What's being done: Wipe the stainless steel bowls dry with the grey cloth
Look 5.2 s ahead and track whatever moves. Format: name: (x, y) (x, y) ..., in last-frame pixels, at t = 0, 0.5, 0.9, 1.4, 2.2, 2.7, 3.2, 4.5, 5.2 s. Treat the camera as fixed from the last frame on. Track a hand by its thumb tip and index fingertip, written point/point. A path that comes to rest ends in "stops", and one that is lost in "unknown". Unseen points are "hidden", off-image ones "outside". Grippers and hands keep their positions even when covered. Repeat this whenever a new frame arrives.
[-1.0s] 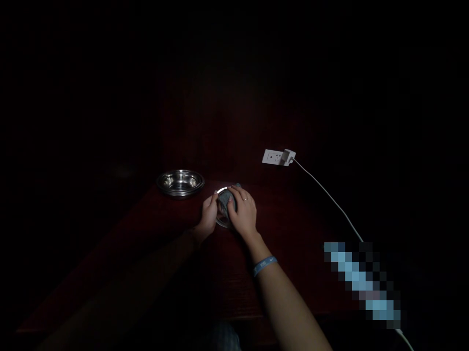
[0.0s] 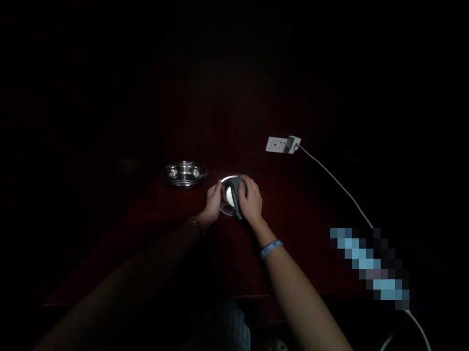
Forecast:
small stainless steel bowl: (232, 196) (234, 194) (232, 193) (233, 191) (236, 192) (240, 192) stops
grey cloth: (237, 195) (250, 194) (248, 195) (247, 195) (249, 196) (253, 197) stops
left hand: (223, 177)/(224, 185) (222, 176)/(223, 184) (217, 175)/(220, 181) (220, 176)/(222, 179) (222, 178)/(225, 179) (234, 184)/(231, 183) (235, 189)/(230, 183) stops
right hand: (239, 184)/(234, 176) (253, 181)/(247, 184) (251, 179)/(239, 182) (251, 178)/(241, 180) (253, 179)/(244, 181) (258, 180)/(250, 182) stops

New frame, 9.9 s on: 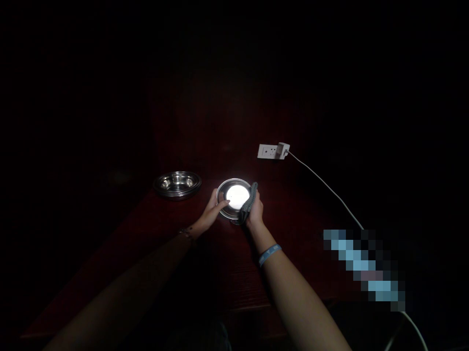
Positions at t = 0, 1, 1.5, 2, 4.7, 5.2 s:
small stainless steel bowl: (234, 199) (235, 199) (234, 200) (227, 201) (225, 204) (228, 199)
grey cloth: (248, 204) (247, 204) (246, 205) (240, 205) (239, 205) (243, 203)
left hand: (229, 199)/(226, 191) (226, 199)/(225, 195) (232, 199)/(225, 194) (225, 191)/(221, 194) (215, 185)/(218, 191) (216, 185)/(221, 189)

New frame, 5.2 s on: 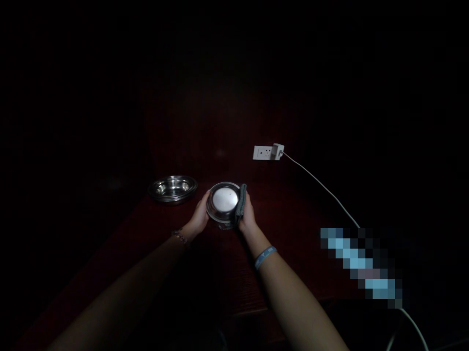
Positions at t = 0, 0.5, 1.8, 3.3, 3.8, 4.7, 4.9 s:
left hand: (212, 188)/(217, 192) (216, 191)/(220, 193) (222, 192)/(223, 195) (225, 198)/(223, 197) (226, 198)/(224, 197) (223, 193)/(223, 201) (224, 194)/(224, 201)

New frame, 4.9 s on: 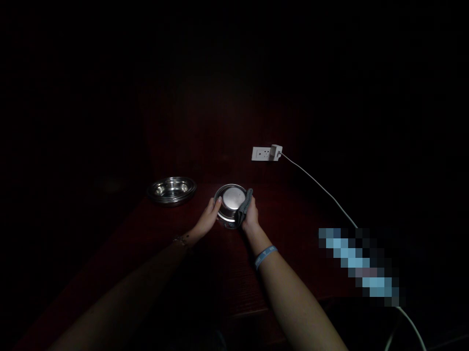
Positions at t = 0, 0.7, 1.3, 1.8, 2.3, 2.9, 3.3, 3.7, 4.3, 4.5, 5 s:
small stainless steel bowl: (232, 203) (232, 203) (232, 202) (229, 201) (228, 199) (224, 198) (217, 204) (220, 208) stops
grey cloth: (245, 208) (245, 207) (244, 207) (241, 206) (241, 204) (236, 204) (232, 208) (233, 217) stops
left hand: (223, 195)/(223, 202) (224, 197)/(223, 201) (224, 197)/(223, 200) (216, 191)/(220, 194) (218, 193)/(219, 197) (219, 195)/(214, 202) (213, 199)/(209, 207) (213, 203)/(210, 209) (215, 203)/(210, 213) stops
right hand: (248, 193)/(242, 195) (247, 193)/(241, 195) (247, 193)/(239, 195) (246, 189)/(239, 192) (247, 186)/(238, 188) (242, 184)/(234, 188) (239, 191)/(230, 198) (238, 195)/(230, 203) stops

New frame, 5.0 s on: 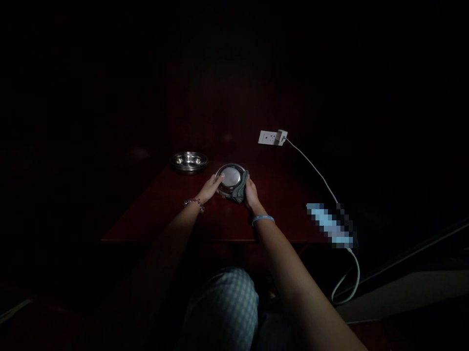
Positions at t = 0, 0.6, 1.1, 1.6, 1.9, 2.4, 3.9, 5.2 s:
small stainless steel bowl: (231, 179) (234, 182) (236, 188) (233, 191) (235, 190) (232, 189) stops
grey cloth: (240, 187) (244, 191) (248, 192) (246, 193) (248, 192) (242, 192) (241, 192) (239, 186)
left hand: (226, 173)/(221, 181) (228, 174)/(225, 178) (233, 179)/(230, 181) stops
right hand: (245, 172)/(239, 175) (248, 173)/(243, 177) (253, 175)/(247, 180) (248, 175)/(243, 184) (253, 174)/(246, 182) (249, 178)/(244, 181) (242, 180)/(238, 171) (240, 180)/(237, 168)

